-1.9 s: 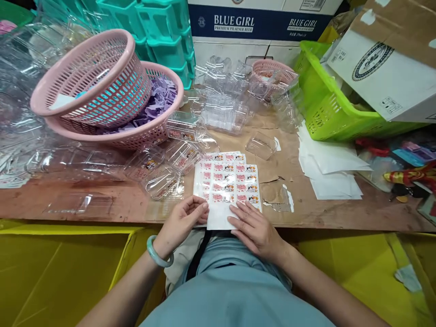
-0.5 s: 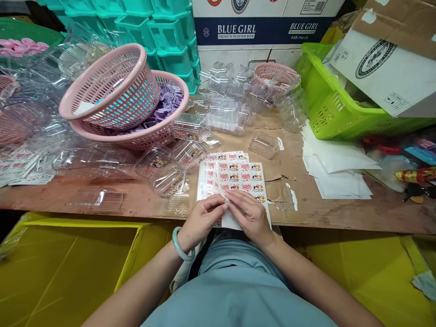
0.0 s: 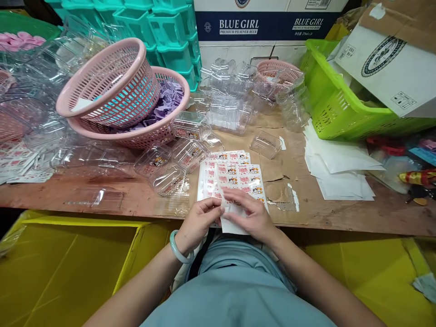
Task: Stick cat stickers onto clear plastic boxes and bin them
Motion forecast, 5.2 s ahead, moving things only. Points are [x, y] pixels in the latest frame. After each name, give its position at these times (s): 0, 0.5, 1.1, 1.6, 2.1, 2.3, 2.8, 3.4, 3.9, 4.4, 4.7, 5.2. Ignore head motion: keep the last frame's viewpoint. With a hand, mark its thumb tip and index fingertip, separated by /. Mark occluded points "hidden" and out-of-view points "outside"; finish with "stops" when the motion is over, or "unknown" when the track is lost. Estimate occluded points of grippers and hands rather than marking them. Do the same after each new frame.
cat sticker sheet: [243, 198] [239, 198] [239, 198] [234, 202] stops
cat sticker: [232, 197] [229, 197] [227, 184] [231, 182] [281, 164] [292, 162] [246, 184] [233, 186] [232, 185] [238, 185] [237, 188] [234, 164]
clear plastic box: [264, 145] [264, 145] [264, 145] [264, 145] [264, 145] [270, 142] [236, 181] [227, 184] [226, 182] [231, 182] [231, 185] [228, 164]
left hand: [227, 208]/[225, 210] [228, 214]/[226, 209] [226, 217]/[227, 208] [232, 193]/[239, 192] [255, 157]/[262, 140] [258, 149]/[274, 130] [236, 190]/[233, 172] [222, 191]/[227, 171] [222, 191]/[226, 171] [229, 186]/[228, 174] [229, 192]/[227, 175] [182, 191]/[162, 157]
right hand: [229, 207]/[226, 194] [236, 196]/[229, 192] [236, 193]/[231, 191] [234, 205]/[229, 188] [289, 157]/[287, 159] [305, 153]/[302, 155] [253, 179]/[253, 180] [233, 180]/[236, 184] [232, 179]/[234, 184] [243, 175]/[258, 162] [243, 180]/[243, 170] [229, 168]/[232, 146]

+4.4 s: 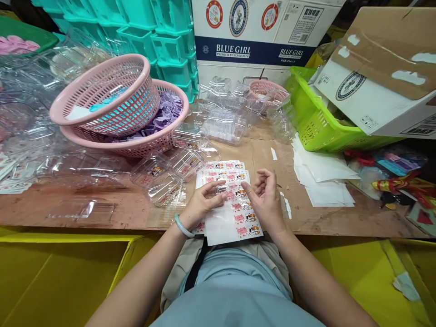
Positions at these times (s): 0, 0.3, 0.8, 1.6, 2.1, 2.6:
cat sticker: [235, 193] [234, 197] [230, 175] [216, 139] [219, 131] [219, 135]
clear plastic box: [230, 191] [229, 194] [227, 174] [217, 142] [221, 132] [223, 134]
clear plastic box with cat sticker: [186, 163] [186, 163] [186, 163] [184, 162] [203, 156] [208, 164]
left hand: [228, 195]/[226, 183] [229, 201]/[225, 185] [183, 201]/[164, 168] [165, 153]/[170, 152] [197, 136]/[197, 137] [201, 150]/[205, 150]
right hand: [241, 185]/[254, 172] [241, 190]/[240, 179] [229, 178]/[231, 157] [216, 140]/[230, 133] [214, 136]/[227, 131] [216, 140]/[228, 135]

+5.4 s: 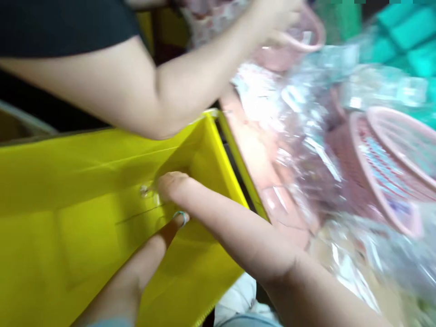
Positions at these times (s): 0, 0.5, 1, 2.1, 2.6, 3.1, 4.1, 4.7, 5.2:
clear plastic box with cat sticker: [325, 248] [325, 248] [359, 250] [247, 298] [189, 224] [177, 208] hidden hidden hidden
clear plastic box with cat sticker: hidden [429, 295] outside hidden [183, 208] [180, 199] hidden hidden hidden
right hand: [148, 191]/[156, 194] [396, 289]/[388, 273] [422, 283]/[412, 271] unknown

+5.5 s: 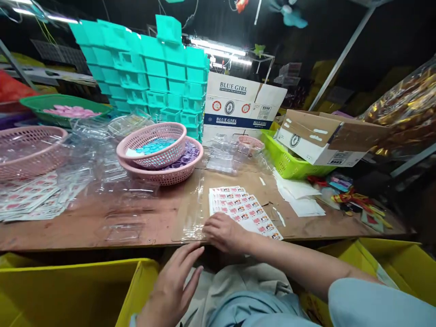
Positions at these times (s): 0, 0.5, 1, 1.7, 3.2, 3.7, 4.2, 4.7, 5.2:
cat sticker sheet: [256, 219] [250, 207] [253, 208] [257, 211] [256, 205] [253, 208] [249, 208] stops
cat sticker: hidden hidden hidden hidden hidden [254, 194] [246, 191] [257, 171] [257, 163]
left hand: [197, 266]/[204, 247] [239, 202]/[235, 206] [249, 200]/[247, 203] [252, 210]/[249, 211] [245, 202]/[245, 208] [243, 210]/[239, 211] [241, 193]/[244, 195] [242, 172]/[240, 165] [239, 170]/[244, 164]
right hand: [209, 244]/[204, 234] [271, 221]/[261, 213] [249, 202]/[246, 191] [249, 208]/[244, 200] [245, 205]/[241, 200] [259, 189]/[256, 191] [246, 201]/[247, 186] [257, 170]/[257, 172] [252, 170]/[257, 163]

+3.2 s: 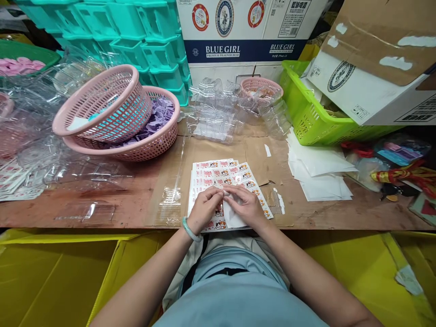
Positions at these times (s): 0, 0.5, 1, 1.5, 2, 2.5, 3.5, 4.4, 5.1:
cat sticker sheet: [244, 195] [239, 198] [233, 198] stops
cat sticker: hidden [243, 181] [226, 182] [250, 151] [254, 137] [257, 135] [230, 183] [227, 185] [230, 182]
clear plastic box: hidden hidden hidden hidden [219, 127] [221, 125] [225, 181] stops
left hand: [225, 194]/[226, 200] [223, 202]/[218, 203] [219, 183]/[224, 184] [229, 148]/[229, 135] [227, 143]/[236, 133] [216, 121]/[207, 112] [215, 178]/[218, 172] [214, 175]/[219, 172] [222, 181]/[219, 172]
right hand: [226, 197]/[221, 190] [251, 174]/[248, 174] [225, 194]/[229, 173] [251, 145]/[253, 147] [245, 144]/[256, 132] [247, 139]/[261, 128] [234, 177]/[234, 180] [227, 178]/[228, 183] [235, 177]/[253, 161]

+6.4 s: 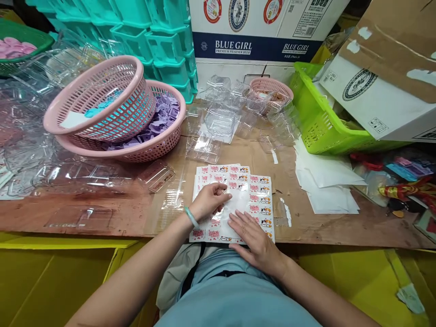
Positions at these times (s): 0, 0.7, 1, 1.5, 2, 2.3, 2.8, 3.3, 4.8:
cat sticker sheet: [247, 209] [242, 218] [247, 216] [244, 216] stops
cat sticker: hidden hidden hidden hidden [233, 186] [232, 187] [232, 187] [238, 179] [254, 176]
left hand: [236, 196]/[228, 190] [237, 194]/[239, 198] [237, 196]/[241, 197] [233, 199]/[237, 203] [236, 199]/[237, 202] [231, 200]/[234, 200] [230, 200]/[231, 201] [232, 191]/[237, 190] [223, 174]/[227, 168]
right hand: [233, 245]/[228, 220] [235, 196]/[230, 184] [237, 195]/[230, 188] [233, 201]/[228, 189] [244, 187]/[236, 184] [231, 200]/[228, 190] [234, 189]/[231, 189] [247, 188]/[241, 177] [247, 181]/[265, 156]

